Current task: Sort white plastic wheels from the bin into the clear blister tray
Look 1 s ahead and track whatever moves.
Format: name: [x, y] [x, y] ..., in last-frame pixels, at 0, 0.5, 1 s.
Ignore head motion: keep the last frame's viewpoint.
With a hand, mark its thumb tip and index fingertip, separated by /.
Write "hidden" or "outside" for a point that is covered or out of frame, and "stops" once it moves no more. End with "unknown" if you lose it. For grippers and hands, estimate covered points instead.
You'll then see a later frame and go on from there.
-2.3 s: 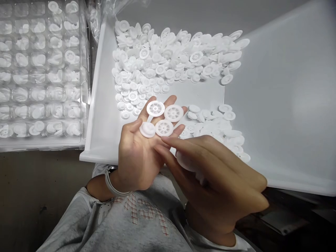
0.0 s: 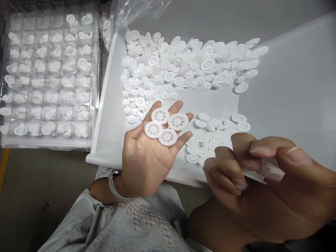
bunch of five white plastic wheels: [261, 173] [273, 173] [269, 174]
right hand: [275, 136]/[262, 154] [275, 128]/[271, 170] [280, 138]/[264, 161]

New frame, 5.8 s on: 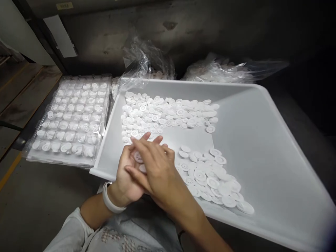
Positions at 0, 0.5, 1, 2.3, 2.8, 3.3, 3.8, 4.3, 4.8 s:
bunch of five white plastic wheels: [140, 160] [151, 161] [155, 163] [157, 164] [161, 162] stops
left hand: [138, 141]/[152, 133] [146, 146]/[155, 135] [151, 148]/[162, 136] [152, 149]/[164, 139] [159, 156]/[163, 140] [154, 154]/[162, 138] [155, 152]/[162, 137] [154, 152]/[161, 137] [153, 151]/[160, 137]
right hand: [127, 161]/[130, 138] [159, 159]/[154, 144] [160, 156]/[159, 150] [170, 162]/[165, 157] [173, 151]/[174, 151] [172, 178]/[169, 162] [172, 173]/[172, 163] [170, 167]/[174, 167] [165, 173]/[169, 159]

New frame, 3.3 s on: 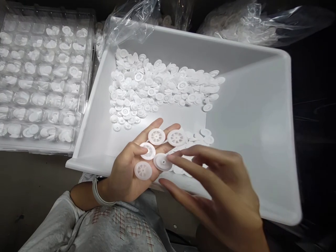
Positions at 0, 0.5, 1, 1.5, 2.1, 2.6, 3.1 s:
left hand: [152, 144]/[163, 119] [153, 141]/[163, 119] [151, 140]/[161, 118] [150, 139]/[158, 118] [155, 146]/[158, 117] [157, 147]/[159, 117] [160, 148]/[161, 118]
right hand: [170, 170]/[172, 156] [170, 164]/[175, 154] [168, 157]/[175, 158] [161, 163]/[171, 149] [161, 162]/[172, 148] [161, 163]/[175, 149] [159, 163]/[163, 157]

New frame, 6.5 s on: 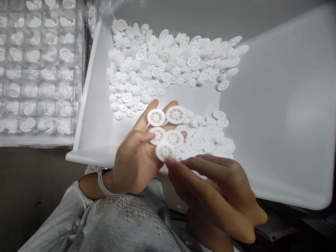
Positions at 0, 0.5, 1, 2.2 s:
bunch of five white plastic wheels: [166, 132] [165, 131] hidden [198, 153]

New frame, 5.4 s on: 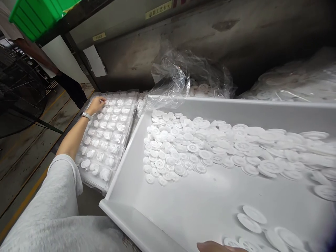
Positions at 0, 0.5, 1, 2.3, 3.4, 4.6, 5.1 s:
handful of white plastic wheels: hidden hidden hidden [210, 137] [162, 200] [167, 222] [165, 221]
white plastic wheel: hidden hidden hidden hidden hidden [195, 251] outside
left hand: [107, 101]/[106, 100] [109, 102]/[106, 100] [168, 191]/[187, 204] [226, 149]/[223, 134] [181, 187]/[177, 195] [164, 204]/[184, 190] [162, 205]/[178, 189]

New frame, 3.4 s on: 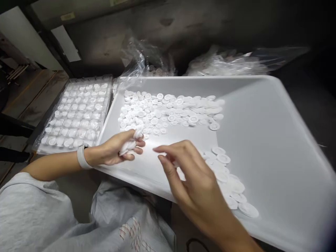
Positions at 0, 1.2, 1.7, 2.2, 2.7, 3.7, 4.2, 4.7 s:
handful of white plastic wheels: [132, 142] [135, 153] [134, 151] [128, 148] [131, 150] stops
white plastic wheel: hidden [153, 168] [152, 173] [154, 173] [155, 168] [141, 143] [141, 141] [139, 140]
left hand: [141, 129]/[140, 137] [132, 143]/[143, 132] [131, 143]/[140, 131] [124, 139]/[131, 129] [126, 140]/[134, 128] [129, 141]/[140, 132] [129, 140]/[141, 132] [127, 140]/[138, 131]
right hand: [159, 158]/[149, 155] [152, 146]/[139, 141] [149, 154]/[144, 148] [168, 159]/[165, 159] [163, 172]/[160, 169] [150, 147]/[150, 151] [155, 148]/[150, 154] [146, 164]/[142, 152]

